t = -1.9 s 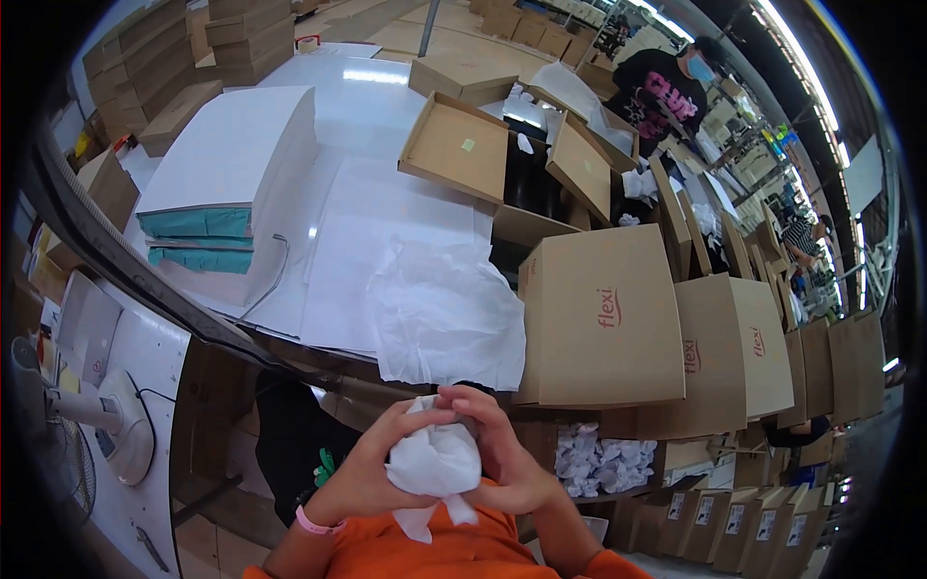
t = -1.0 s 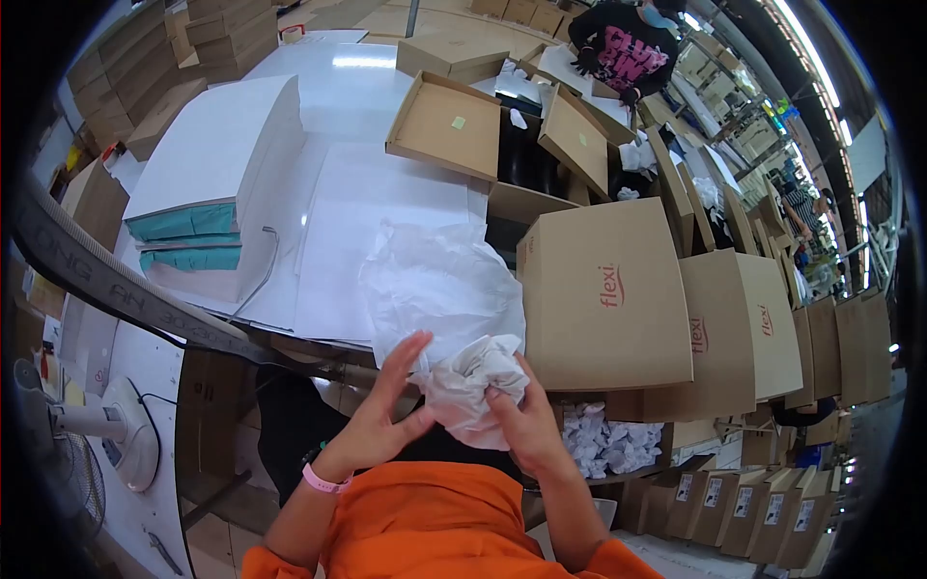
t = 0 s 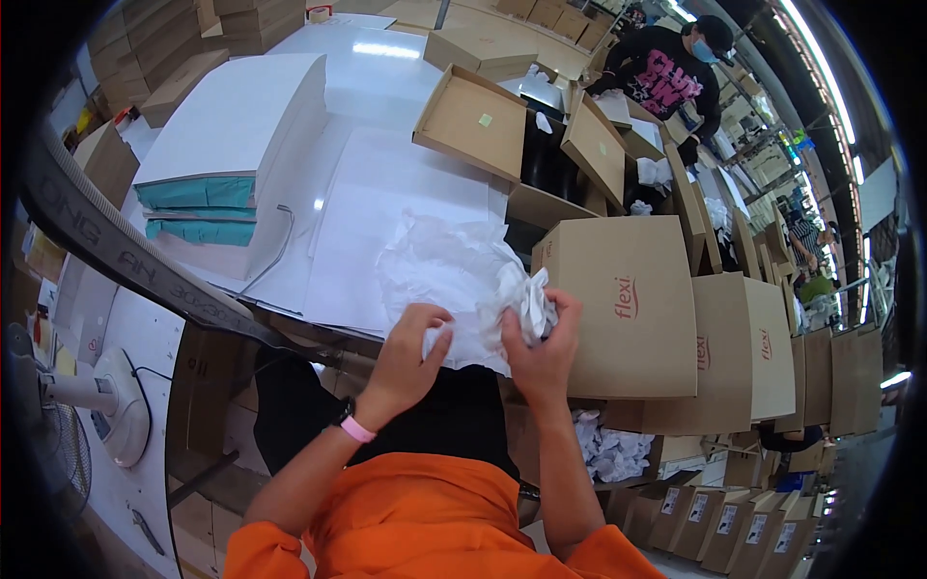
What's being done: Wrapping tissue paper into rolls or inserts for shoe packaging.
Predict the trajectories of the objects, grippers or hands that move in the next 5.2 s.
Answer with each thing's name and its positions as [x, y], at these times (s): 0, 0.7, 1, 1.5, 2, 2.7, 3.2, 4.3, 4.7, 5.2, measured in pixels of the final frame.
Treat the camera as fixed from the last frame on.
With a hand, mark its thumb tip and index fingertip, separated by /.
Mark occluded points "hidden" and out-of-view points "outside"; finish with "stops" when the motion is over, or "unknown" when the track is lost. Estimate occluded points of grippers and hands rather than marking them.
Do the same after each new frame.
crumpled white paper wad: [523, 305] [410, 300] [394, 313] [397, 296] hidden hidden hidden hidden hidden hidden
wrinkled white tissue sheet: [446, 285] [399, 268] [398, 265] [398, 265] [398, 260] [411, 244] [412, 296] [394, 304] [422, 305] [424, 306]
left hand: [444, 336]/[441, 311] [395, 356]/[398, 340] [396, 353]/[394, 340] [396, 332]/[396, 320] [411, 346]/[429, 311] [409, 291]/[423, 253] [409, 346]/[419, 306] [416, 347]/[427, 325] stops
right hand: [499, 317]/[539, 293] [422, 321]/[422, 288] [409, 335]/[401, 297] [421, 333]/[412, 292] [421, 291]/[421, 274] [428, 288]/[429, 249] [433, 347]/[437, 308] [390, 276]/[399, 249] [490, 286]/[487, 289] [512, 290]/[513, 272]

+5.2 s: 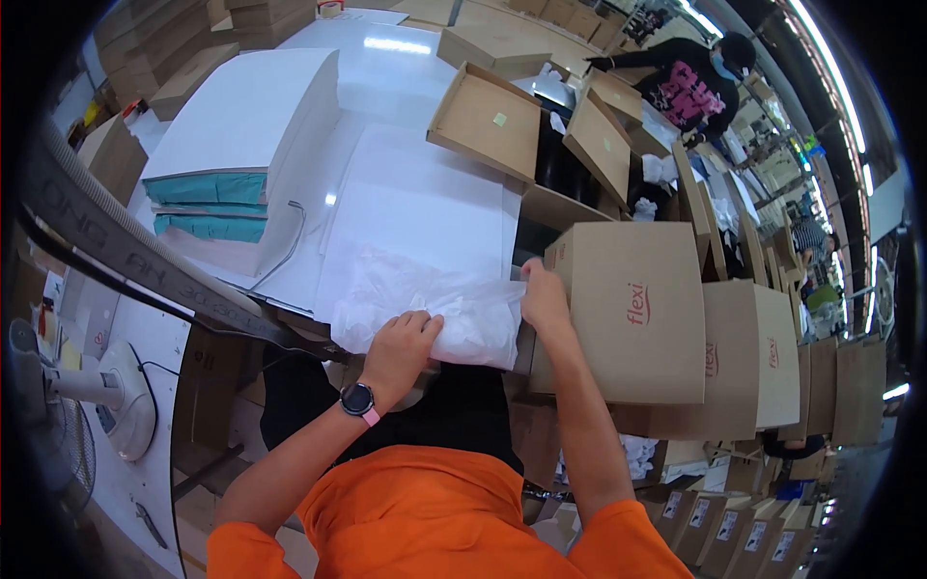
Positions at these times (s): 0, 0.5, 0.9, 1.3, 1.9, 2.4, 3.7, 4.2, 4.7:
wrinkled white tissue sheet: [432, 307] [430, 308] [432, 296] [429, 297] [402, 359] [411, 372] [430, 396] [408, 425] [416, 403]
left hand: [425, 347]/[435, 324] [422, 352]/[427, 322] [429, 331]/[436, 303] [423, 290]/[435, 264] [412, 368]/[429, 343] [394, 327]/[437, 348] [424, 455]/[444, 426] [388, 417]/[416, 403] [441, 415]/[422, 357]
right hand: [519, 291]/[520, 273] [433, 354]/[443, 323] [441, 328]/[447, 316] [430, 331]/[442, 288] [424, 377]/[405, 382] [433, 427]/[429, 393] [450, 363]/[415, 332] [418, 452]/[393, 414] [440, 423]/[431, 395]

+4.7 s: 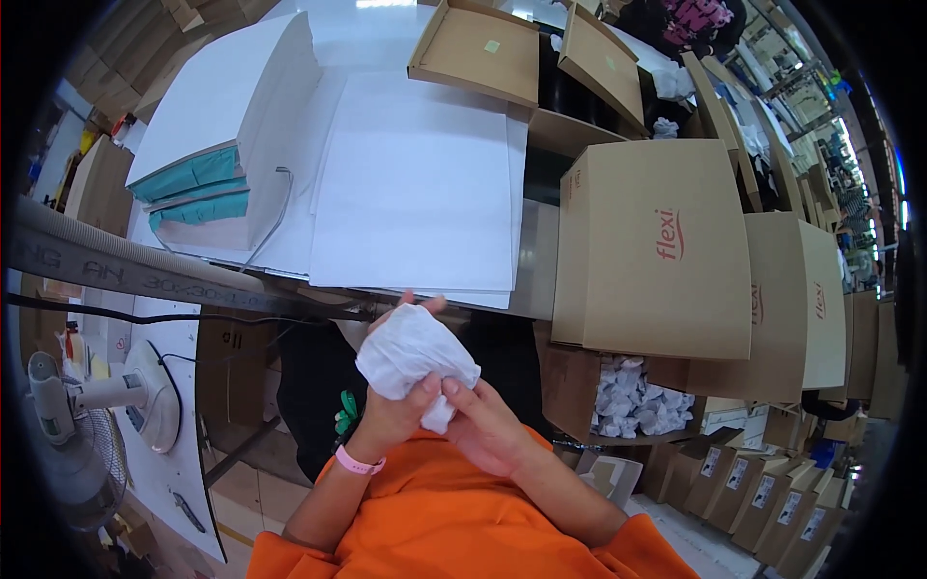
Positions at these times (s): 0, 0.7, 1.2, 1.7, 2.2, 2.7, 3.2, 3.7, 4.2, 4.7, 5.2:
wrinkled white tissue sheet: [417, 362] [431, 403] [440, 408] [429, 419] [416, 369] [418, 359] [394, 347] [374, 315] [382, 328] [389, 365] [409, 380]
left hand: [443, 376]/[423, 308] [431, 420]/[435, 356] [454, 439]/[444, 364] [420, 426]/[415, 405] [380, 408]/[410, 370] [421, 380]/[416, 340] [386, 380]/[392, 324] [389, 362]/[399, 294] [410, 367]/[421, 320] [377, 340]/[414, 316] [405, 359]/[423, 323]
right hand: [444, 384]/[439, 350] [447, 423]/[439, 369] [443, 420]/[450, 365] [441, 485]/[458, 384] [435, 436]/[450, 373] [433, 430]/[454, 358] [433, 423]/[431, 360] [421, 377]/[419, 350] [418, 369]/[429, 347] [463, 356]/[469, 345] [426, 437]/[398, 427]

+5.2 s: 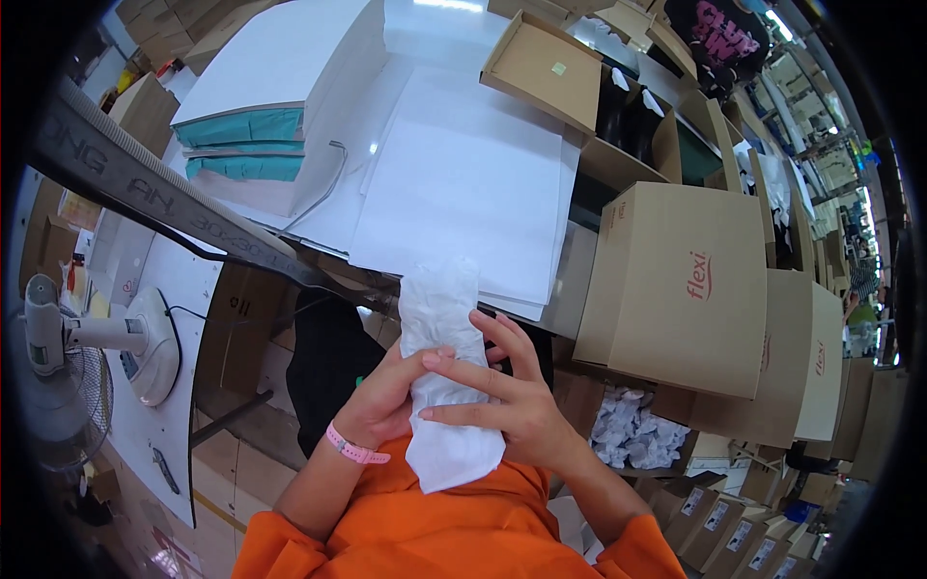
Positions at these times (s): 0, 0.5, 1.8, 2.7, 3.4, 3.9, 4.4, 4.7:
wrinkled white tissue sheet: [446, 373] [460, 348] [447, 352] [477, 418] [461, 389] [473, 383] [458, 412] [460, 408]
left hand: [446, 352]/[464, 321] [463, 380]/[471, 334] [441, 373]/[461, 337] [461, 432]/[482, 388] [483, 411]/[477, 334] [469, 446]/[469, 346] [467, 444]/[480, 361] [462, 413]/[472, 341]
right hand: [454, 431]/[431, 418] [462, 387]/[475, 338] [441, 364]/[446, 310] [481, 419]/[463, 369] [466, 418]/[478, 364] [484, 406]/[484, 370] [466, 438]/[461, 386] [472, 423]/[474, 371]

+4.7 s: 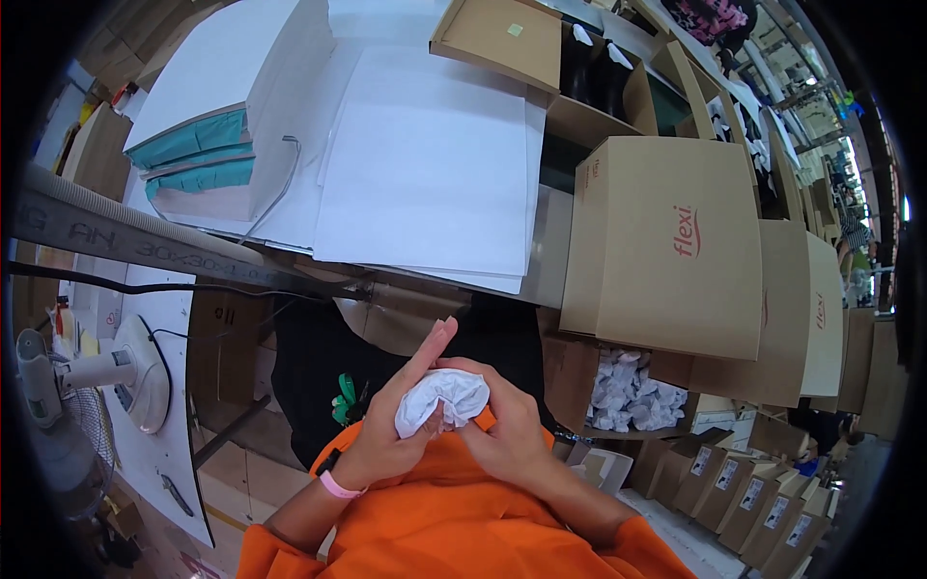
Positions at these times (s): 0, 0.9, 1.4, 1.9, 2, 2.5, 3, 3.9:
wrinkled white tissue sheet: [440, 398] [415, 434] [432, 446] [415, 374] [412, 351] [431, 366] [461, 341] hidden
left hand: [444, 403]/[443, 327] [468, 485]/[420, 368] [473, 479]/[459, 362] [417, 375]/[420, 306] [385, 370]/[400, 299] [367, 371]/[401, 307] [388, 346]/[394, 337] [403, 347]/[409, 338]
right hand: [457, 411]/[452, 358] [433, 500]/[443, 394] [465, 406]/[433, 410] [469, 346]/[438, 338] [449, 387]/[443, 329] [434, 418]/[455, 312] [491, 347]/[459, 313] [523, 237]/[541, 216]

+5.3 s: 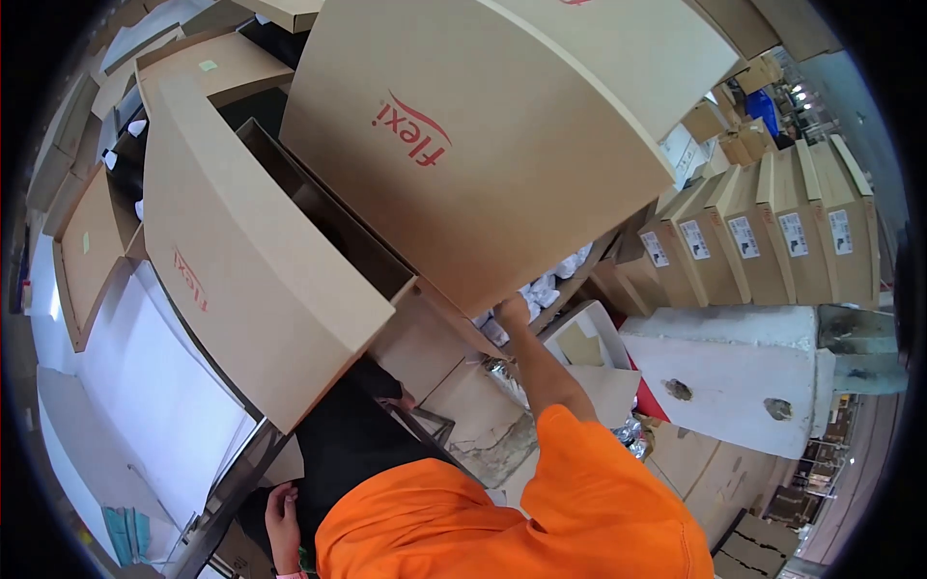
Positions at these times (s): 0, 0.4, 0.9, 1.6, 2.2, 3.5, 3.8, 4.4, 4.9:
wrinkled white tissue sheet: hidden hidden [395, 474] [268, 524] [250, 530] [262, 491] [252, 483] [212, 436] [217, 454]
crumpled white paper wad: hidden hidden hidden hidden hidden [292, 540] [269, 526] [243, 499] [238, 496]
left hand: [289, 497]/[291, 488] [292, 485]/[296, 477] [392, 487]/[356, 435] [258, 539]/[241, 509] [247, 547]/[232, 493] [264, 533]/[253, 507] [245, 518]/[250, 497] [223, 502]/[232, 483] [221, 502]/[223, 480]
right hand: [497, 307]/[507, 287] [502, 300]/[509, 281] [419, 471]/[405, 458] [288, 524]/[280, 505] [251, 522]/[265, 522] [193, 373]/[216, 375] [187, 403]/[214, 398] [142, 341]/[158, 320] [182, 391]/[159, 391]

